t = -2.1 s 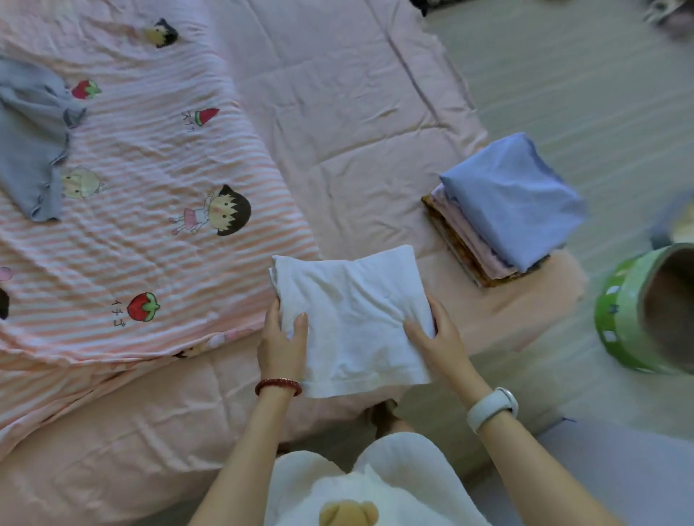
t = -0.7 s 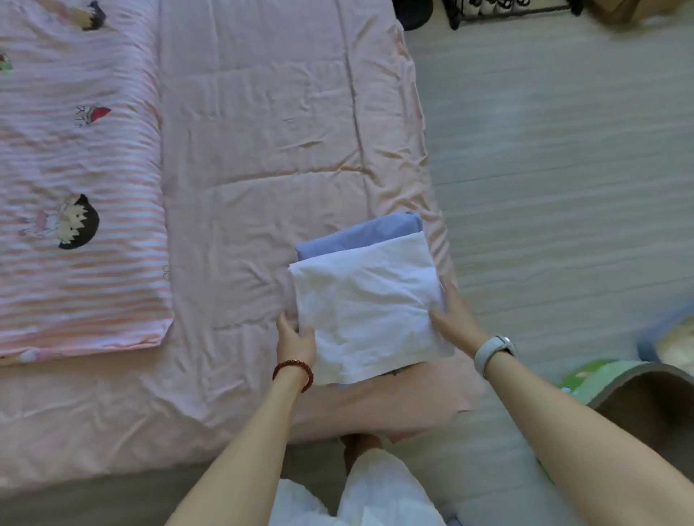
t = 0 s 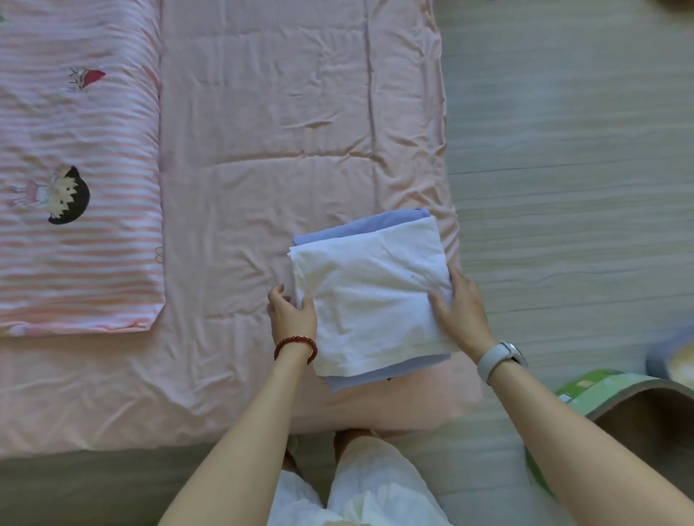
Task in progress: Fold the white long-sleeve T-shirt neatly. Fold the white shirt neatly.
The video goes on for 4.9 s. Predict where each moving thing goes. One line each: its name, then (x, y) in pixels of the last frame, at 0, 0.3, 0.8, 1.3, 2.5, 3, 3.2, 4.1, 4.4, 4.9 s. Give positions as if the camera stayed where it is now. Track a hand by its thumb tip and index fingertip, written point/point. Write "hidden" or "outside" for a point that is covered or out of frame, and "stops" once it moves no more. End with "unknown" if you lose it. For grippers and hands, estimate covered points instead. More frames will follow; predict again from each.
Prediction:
folded white T-shirt: (372, 295) (365, 271) stops
left hand: (304, 293)/(285, 285) (367, 320)/(353, 273) (296, 300)/(276, 261) outside outside outside outside outside outside unknown
right hand: (432, 290)/(446, 259) (391, 304)/(388, 273) (346, 306)/(350, 290) outside outside outside outside outside outside unknown

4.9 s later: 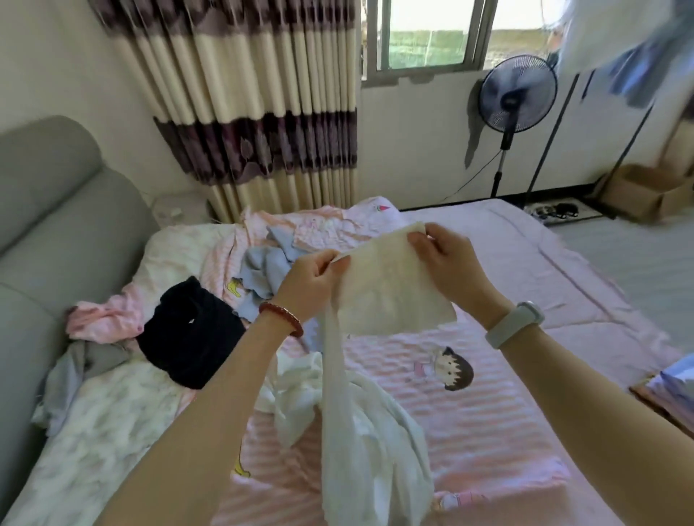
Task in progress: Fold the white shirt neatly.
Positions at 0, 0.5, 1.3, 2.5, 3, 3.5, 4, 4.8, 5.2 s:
cream-white button-up shirt: (363, 396) (343, 439) (345, 433) (411, 325) (455, 326) (421, 381) outside (459, 488) (396, 401)
left hand: (348, 254)/(348, 276) (257, 434)/(243, 418) (325, 515)/(329, 513) (439, 168)/(425, 168) (426, 189)/(428, 175) (350, 200)/(346, 220) (334, 524)/outside (334, 327)/(327, 334) (357, 295)/(327, 284)
right hand: (412, 234)/(422, 256) (419, 466)/(420, 459) (427, 509)/(418, 508) (515, 264)/(514, 276) (533, 148)/(535, 135) (545, 300)/(549, 302) outside/(534, 500) (556, 316)/(558, 319) (413, 271)/(426, 261)

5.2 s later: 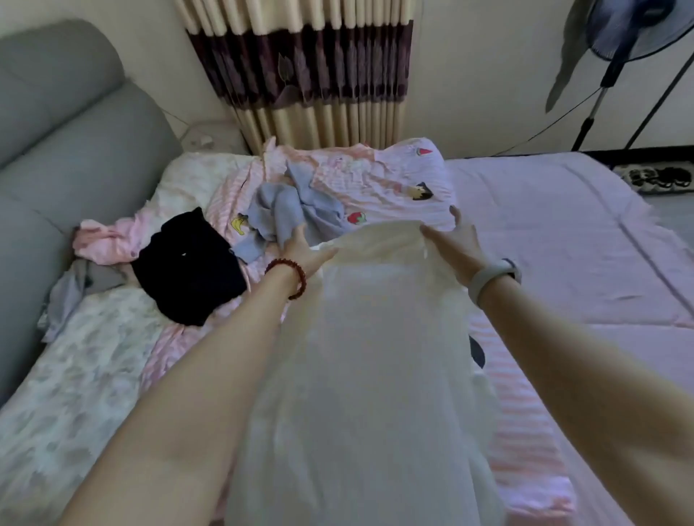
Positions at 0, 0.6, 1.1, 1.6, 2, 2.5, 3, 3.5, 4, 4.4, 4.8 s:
cream-white button-up shirt: (369, 380) (358, 409) (344, 406) (339, 406) (357, 405) (350, 406) (361, 405) (373, 403) (368, 404) (373, 411) (377, 412)
left hand: (336, 245)/(306, 226) (292, 462)/(295, 433) (224, 448)/(222, 455) (234, 451)/(236, 440) (273, 400)/(271, 398) (252, 416)/(250, 414) (219, 404)/(223, 405) (279, 467)/(276, 488) (226, 469)/(224, 484) (241, 492)/(232, 465) (246, 521)/(230, 513)
right hand: (417, 223)/(442, 212) (367, 448)/(361, 423) (311, 467)/(312, 453) (281, 444)/(278, 448) (343, 440)/(353, 423) (261, 458)/(285, 437) (316, 451)/(312, 441) (333, 472)/(340, 478) (378, 521)/(368, 519) outside outside

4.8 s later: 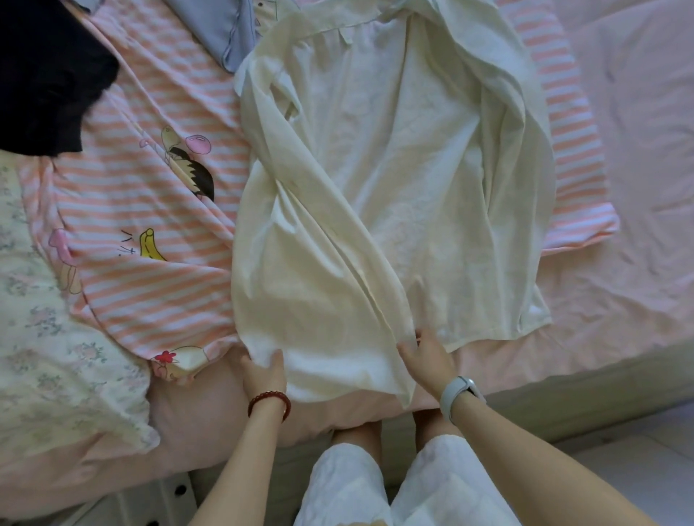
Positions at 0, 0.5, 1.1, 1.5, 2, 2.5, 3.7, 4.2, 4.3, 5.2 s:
cream-white button-up shirt: (390, 201) (394, 202) (395, 199) (398, 199) (395, 194) (401, 207) (432, 181) (389, 210) (387, 209) (402, 204)
left hand: (278, 347)/(257, 345) (261, 361)/(239, 352) (334, 211)/(337, 184) (342, 160)/(344, 165) (196, 57)/(214, 38) (292, 28)/(308, 43) (486, 132)/(487, 151) (429, 163)/(436, 158) (428, 166)/(441, 157) (487, 148)/(490, 147)
right hand: (400, 340)/(405, 340) (424, 339)/(432, 321) (422, 247)/(415, 256) (444, 233)/(440, 247) (343, 298)/(363, 313) (427, 271)/(439, 291) (599, 192)/(582, 185) (486, 272)/(482, 266) (485, 271)/(477, 271) (519, 299)/(515, 299)

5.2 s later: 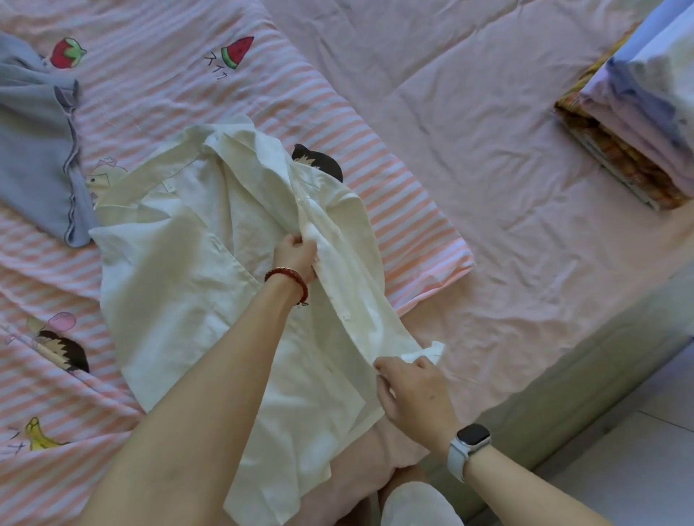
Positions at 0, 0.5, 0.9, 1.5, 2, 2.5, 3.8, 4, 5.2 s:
cream-white button-up shirt: (260, 314) (266, 315) (262, 316) (267, 311) (261, 309) (262, 301) (261, 295) (260, 297) (242, 305)
left hand: (314, 244)/(319, 239) (259, 245)/(261, 237) (243, 255)/(236, 246) (245, 194)/(239, 181) (162, 206)/(173, 202) (260, 326)/(248, 321) (304, 435)/(304, 432) (283, 420)/(278, 407) (331, 206)/(322, 191)
right hand: (385, 375)/(381, 376) (412, 379)/(414, 372) (362, 405)/(365, 380) (331, 365)/(337, 353) (298, 348)/(305, 352) (355, 390)/(355, 376) (416, 436)/(411, 415) (411, 376)/(406, 365) (485, 272)/(485, 268)

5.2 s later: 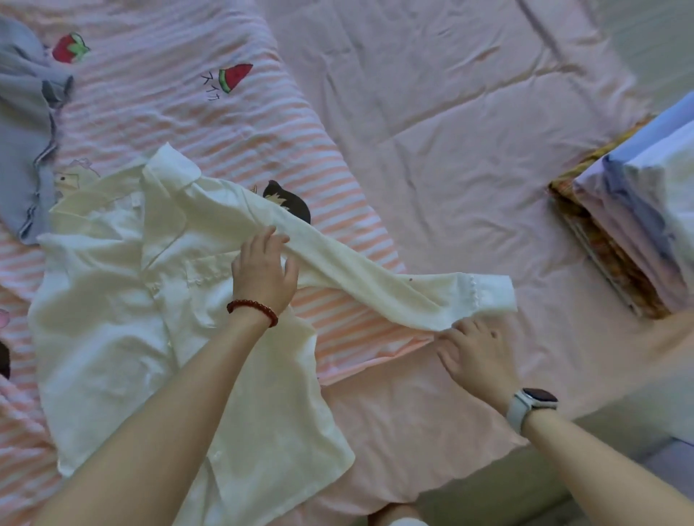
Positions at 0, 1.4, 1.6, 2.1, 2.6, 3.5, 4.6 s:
cream-white button-up shirt: (190, 331) (196, 308) (191, 307) (191, 357) (191, 357) (169, 311) (188, 313)
left hand: (288, 254)/(284, 236) (323, 253)/(318, 217) (307, 230)/(307, 217) outside/(38, 363) (7, 341)/(6, 335) (14, 230)/(5, 227) (61, 200)/(68, 176)
right hand: (442, 349)/(443, 345) (460, 202)/(462, 192) (474, 158)/(461, 172) (68, 416)/(55, 382) (131, 316)/(129, 297) (49, 228)/(72, 230) (117, 171)/(108, 167)

